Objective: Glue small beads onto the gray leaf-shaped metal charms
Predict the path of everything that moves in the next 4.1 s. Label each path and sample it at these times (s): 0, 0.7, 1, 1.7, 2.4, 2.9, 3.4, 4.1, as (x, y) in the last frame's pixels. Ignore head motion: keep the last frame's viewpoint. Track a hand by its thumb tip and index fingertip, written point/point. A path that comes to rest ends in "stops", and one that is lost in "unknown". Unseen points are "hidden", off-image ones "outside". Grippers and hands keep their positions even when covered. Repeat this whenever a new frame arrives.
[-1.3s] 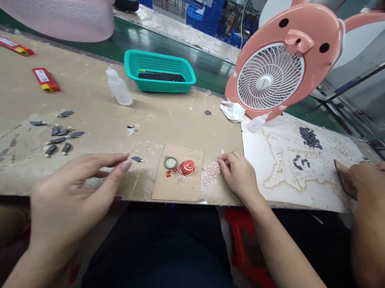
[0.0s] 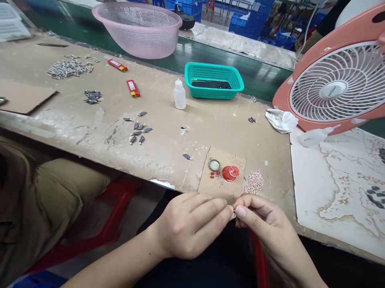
gray leaf-shaped charm: (187, 157) hidden hidden (191, 173) (231, 207) (232, 209) (232, 210) (232, 212)
small pale bead: (233, 214) (240, 173) (237, 170) (242, 176) (238, 210) (236, 208) hidden hidden
left hand: (224, 220)/(232, 214) (185, 159)/(194, 157) (187, 159)/(186, 160) (192, 173)/(192, 170) (232, 212)/(232, 203) (235, 212)/(235, 202) (233, 215)/(239, 210) (233, 216)/(243, 212)
right hand: (235, 208)/(234, 217) (245, 174)/(244, 180) (240, 168)/(242, 176) (244, 172)/(246, 183) (245, 211)/(242, 218) (240, 210)/(239, 216) (240, 208)/(237, 218) (241, 214)/(236, 219)

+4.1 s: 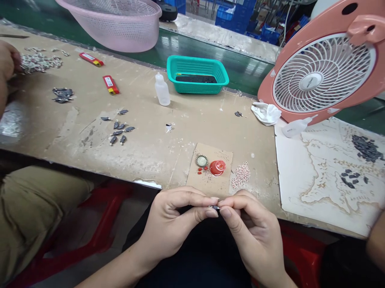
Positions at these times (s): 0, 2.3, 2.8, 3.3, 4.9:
bunch of gray leaf-shaped charms: (352, 178) (352, 178) (352, 178) (344, 158) hidden
left hand: (217, 212)/(224, 207) (108, 181)/(109, 178) unknown

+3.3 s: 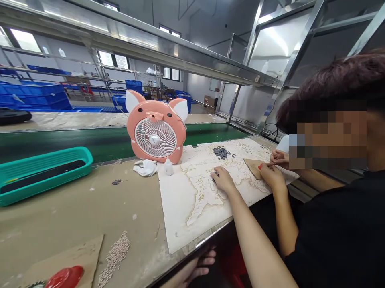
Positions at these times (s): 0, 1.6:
left hand: (208, 248)/(212, 249) outside

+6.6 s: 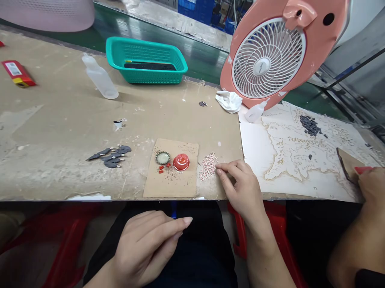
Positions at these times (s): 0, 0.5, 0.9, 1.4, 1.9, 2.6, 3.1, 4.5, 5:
small pale bead: hidden hidden hidden hidden hidden hidden (166, 216) (181, 164) (188, 169)
left hand: (178, 227)/(190, 223) (172, 226)/(184, 221) (174, 225)/(187, 221) (175, 230)/(190, 225) (200, 225)/(206, 233) (164, 216)/(170, 236) (150, 212)/(151, 224) unknown
right hand: (223, 171)/(218, 167) (218, 185)/(214, 169) (229, 187)/(227, 185) (222, 183)/(218, 184) (207, 225)/(202, 226) (184, 224)/(176, 224) (175, 214)/(174, 225) (184, 162)/(188, 169) (188, 164)/(192, 173)

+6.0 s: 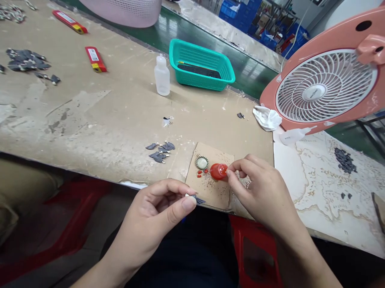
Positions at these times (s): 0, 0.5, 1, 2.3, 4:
gray leaf-shaped charm: (198, 200) (203, 202) (220, 216) (217, 222) (113, 128)
small pale bead: (226, 172) (245, 182) (239, 219) hidden hidden
left hand: (196, 198)/(194, 195) (203, 201)/(200, 199) (227, 221)/(227, 216) (227, 230)/(234, 231) unknown
right hand: (230, 171)/(231, 178) (247, 178)/(247, 188) (243, 214)/(242, 223) (232, 225)/(233, 238) (271, 207)/(268, 207)

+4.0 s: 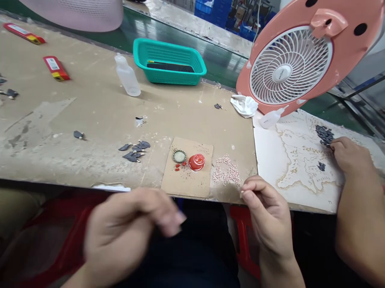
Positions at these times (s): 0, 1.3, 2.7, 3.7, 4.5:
small pale bead: (242, 191) (201, 161) (205, 202) (194, 201) hidden
right hand: (244, 190)/(242, 190) (207, 161)/(204, 163) (210, 200)/(207, 200) (199, 203)/(194, 204) (198, 202)/(193, 206)

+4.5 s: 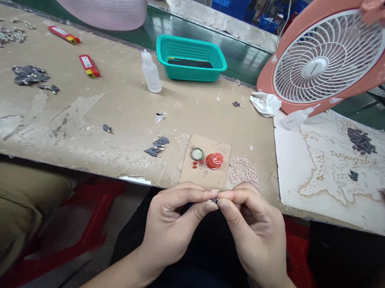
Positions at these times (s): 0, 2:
gray leaf-shaped charm: (215, 200) (129, 115)
left hand: (217, 202)/(224, 199) (192, 184)/(201, 180)
right hand: (220, 200)/(215, 204) (265, 187)/(260, 189)

